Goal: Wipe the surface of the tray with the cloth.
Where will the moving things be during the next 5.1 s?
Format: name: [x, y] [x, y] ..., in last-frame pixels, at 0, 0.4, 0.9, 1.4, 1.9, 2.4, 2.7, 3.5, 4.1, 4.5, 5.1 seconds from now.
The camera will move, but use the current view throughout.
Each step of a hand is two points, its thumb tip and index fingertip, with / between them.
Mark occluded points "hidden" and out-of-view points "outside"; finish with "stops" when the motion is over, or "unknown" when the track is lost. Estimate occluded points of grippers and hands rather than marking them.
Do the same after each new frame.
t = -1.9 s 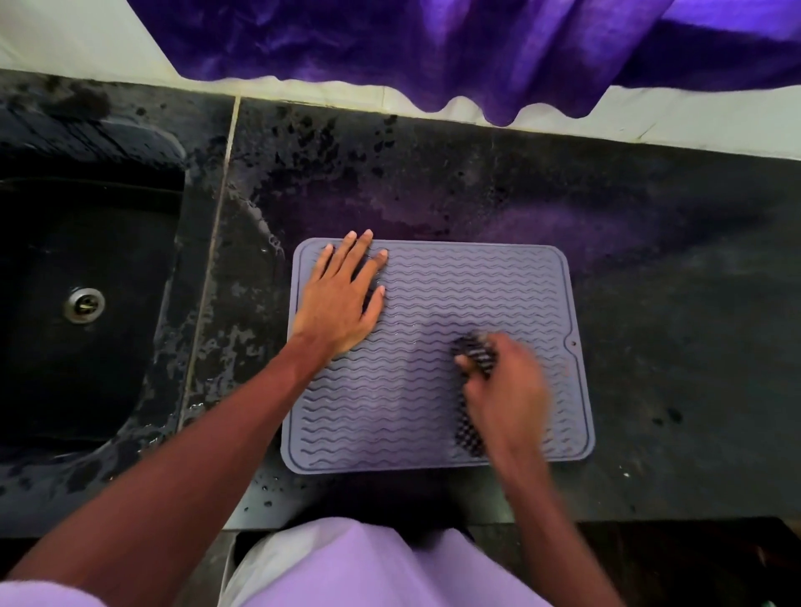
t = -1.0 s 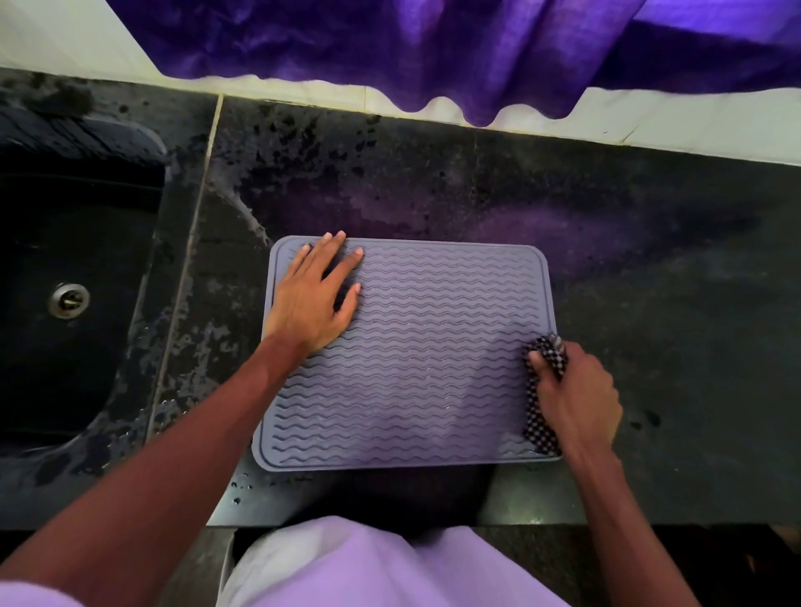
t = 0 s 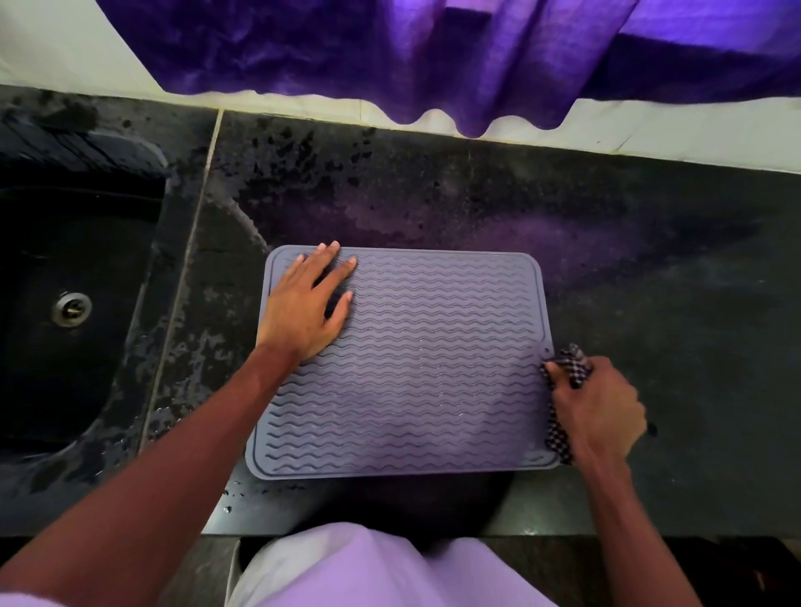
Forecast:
black and white checkered cloth: [564, 394] [443, 391] [502, 396] [521, 408] [337, 403] [422, 405] [494, 403] [457, 405] [525, 393] [418, 403] [550, 395]
left hand: [345, 289]/[346, 255] [347, 289]/[347, 255] [346, 289]/[347, 254] [344, 289]/[344, 260] [324, 333]/[316, 295] [321, 334]/[314, 295] [322, 335]/[314, 296] [333, 338]/[316, 291] stops
right hand: [551, 363]/[580, 374] [428, 354]/[450, 348] [491, 359]/[516, 362] [516, 366]/[533, 374] [325, 389]/[344, 370] [416, 377]/[438, 367] [495, 367]/[519, 364] [449, 382]/[467, 366] [521, 356]/[538, 349] [411, 397]/[428, 370] [548, 365]/[571, 365]

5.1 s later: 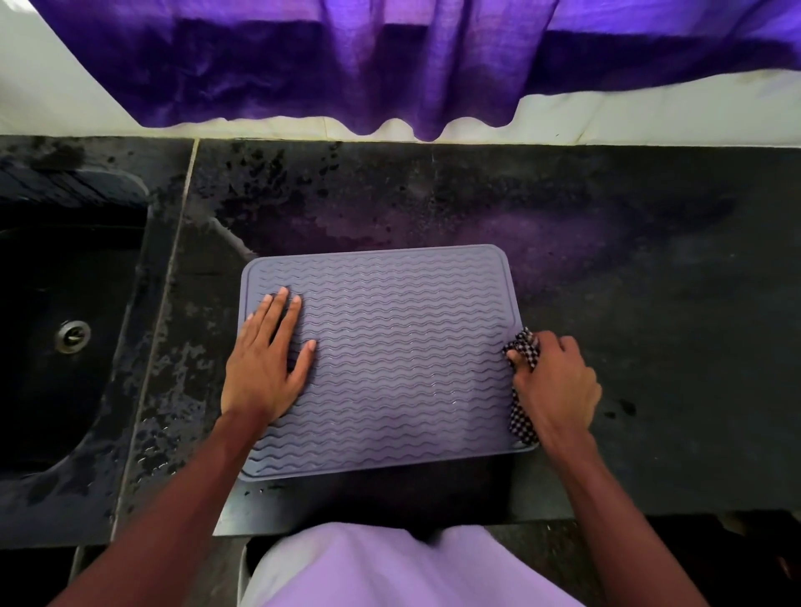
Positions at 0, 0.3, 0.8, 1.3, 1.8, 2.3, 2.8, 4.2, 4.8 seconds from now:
black and white checkered cloth: [522, 380] [433, 392] [517, 382] [542, 376] [541, 405] [565, 443] [522, 477] [353, 474] [355, 464]
left hand: [309, 341]/[290, 297] [308, 341]/[290, 297] [309, 340]/[291, 298] [448, 333]/[457, 302] [490, 331]/[505, 306] [491, 332]/[504, 305] [489, 332]/[503, 303] [262, 376]/[274, 356] [265, 392]/[281, 355]
right hand: [517, 352]/[540, 350] [414, 368]/[436, 342] [513, 359]/[531, 348] [530, 351]/[533, 336] [551, 411]/[529, 386] [538, 413]/[543, 407] [528, 481]/[523, 436] [339, 419]/[358, 438] [351, 470]/[355, 440]

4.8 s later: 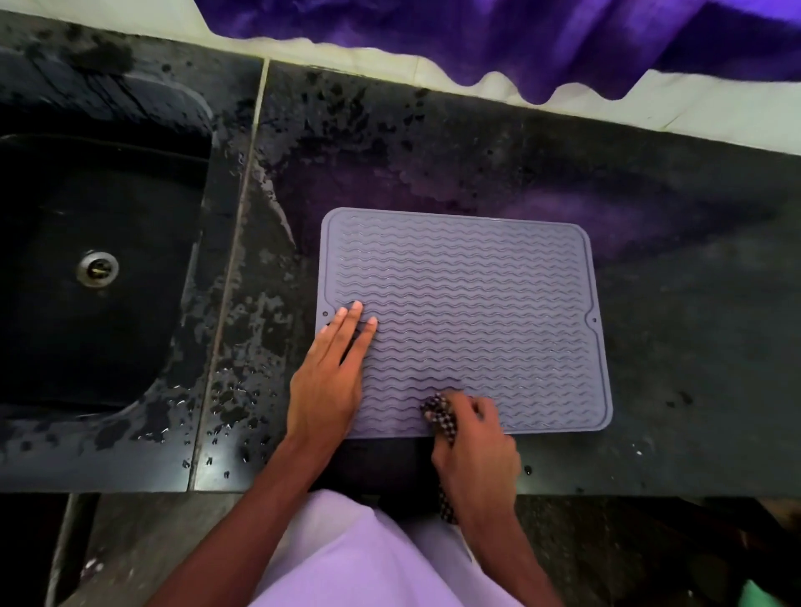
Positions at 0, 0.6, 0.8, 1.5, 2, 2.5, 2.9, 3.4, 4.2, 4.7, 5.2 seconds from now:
black and white checkered cloth: [442, 432] [581, 421] [481, 422] [612, 425] [472, 406] [552, 406] [624, 400] [546, 399] [498, 363] [427, 364] [547, 350]
left hand: [347, 353]/[363, 316] [377, 340]/[372, 313] [388, 323]/[376, 286] [386, 321]/[375, 282] [392, 300]/[381, 255] [392, 299]/[381, 254] [396, 291]/[380, 253] [396, 280]/[375, 253] [386, 273]/[376, 242] [381, 269]/[375, 239] [381, 268]/[376, 238]
right hand: [436, 438]/[443, 409] [571, 387]/[592, 390] [459, 398]/[482, 395] [604, 393]/[620, 399] [457, 413]/[479, 398] [540, 382]/[557, 378] [619, 374]/[636, 382] [536, 389]/[550, 373] [485, 358]/[486, 346] [397, 348]/[393, 356] [571, 377]/[548, 339]

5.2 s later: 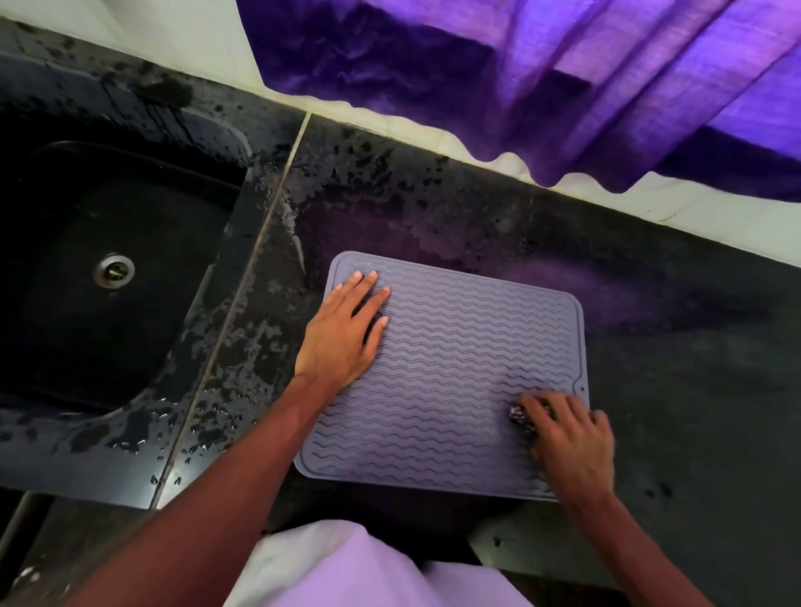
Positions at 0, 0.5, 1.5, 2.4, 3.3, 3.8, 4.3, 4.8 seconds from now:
black and white checkered cloth: [531, 418] [465, 420] [590, 431] [538, 458] [578, 467] [540, 454] [563, 443] [421, 399]
right hand: [551, 449]/[532, 407] [482, 435]/[458, 408] [601, 463]/[584, 428] [531, 434]/[535, 418] [568, 431]/[581, 430] [548, 470]/[522, 430] [595, 474]/[573, 425] [399, 397]/[383, 387]

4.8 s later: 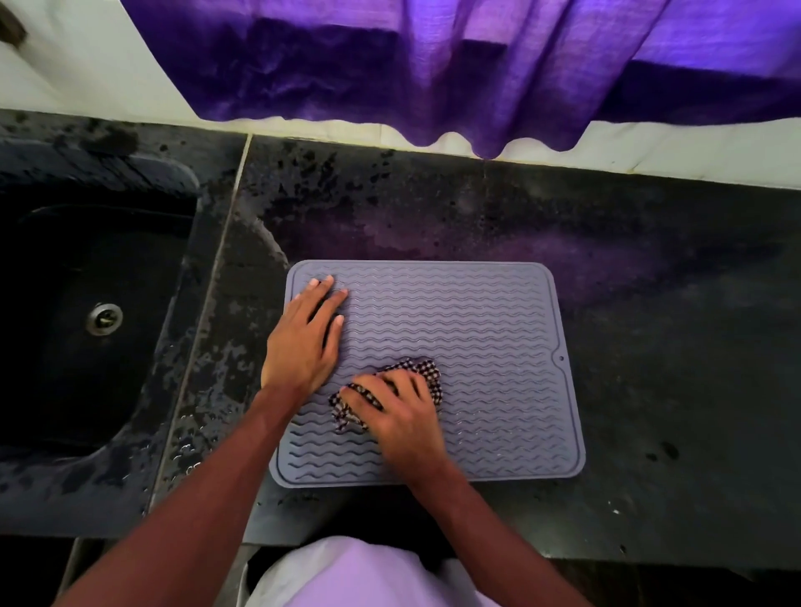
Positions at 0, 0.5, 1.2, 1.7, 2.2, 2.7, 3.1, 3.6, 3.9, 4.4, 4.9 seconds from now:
black and white checkered cloth: [386, 394] [517, 379] [460, 376] [575, 379] [381, 404] [547, 391] [472, 387] [563, 389] [559, 391] [473, 408] [574, 405]
right hand: [360, 396]/[347, 388] [530, 384]/[514, 360] [472, 375]/[451, 353] [595, 400]/[576, 353] [368, 399]/[355, 384] [570, 403]/[546, 369] [497, 418]/[464, 363] [584, 399]/[565, 368] [572, 435]/[565, 366] [487, 412]/[468, 387] [594, 430]/[576, 386]

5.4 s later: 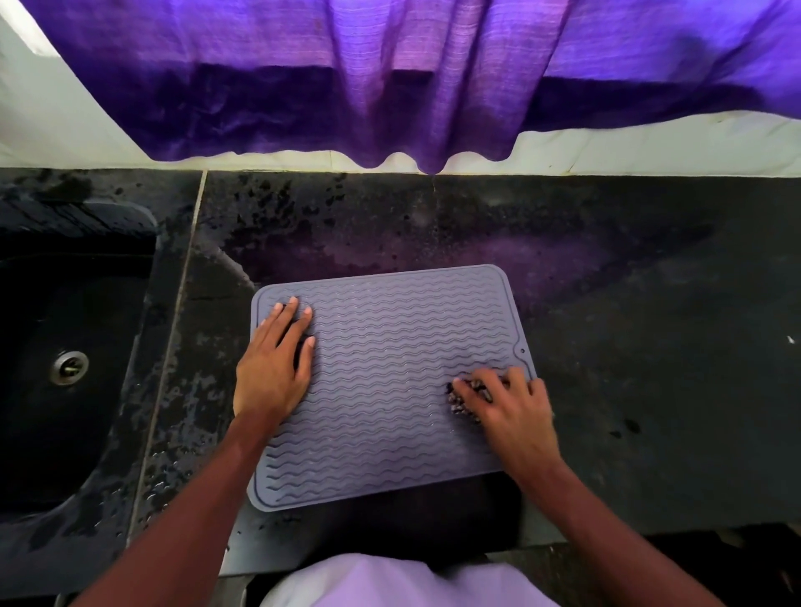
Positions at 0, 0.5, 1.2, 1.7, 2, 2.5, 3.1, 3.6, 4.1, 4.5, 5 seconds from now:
black and white checkered cloth: [471, 397] [534, 386] [479, 414] [458, 404] [494, 395] [423, 415] [516, 411] [552, 366] [542, 405] [557, 472] [531, 424]
left hand: [306, 338]/[302, 311] [307, 338]/[302, 311] [305, 340]/[301, 312] [307, 338]/[301, 309] [307, 338]/[301, 310] [306, 339]/[301, 310] [305, 340]/[301, 309] [360, 333]/[355, 312] [490, 347]/[498, 324] [490, 346]/[497, 322] [495, 347]/[502, 316]
right hand: [484, 400]/[466, 378] [552, 421]/[542, 366] [493, 419]/[473, 396] [481, 424]/[456, 387] [508, 403]/[490, 379] [454, 441]/[419, 394] [537, 416]/[512, 390] [580, 378]/[542, 345] [563, 418]/[539, 388] [561, 461]/[538, 445] [546, 460]/[540, 410]

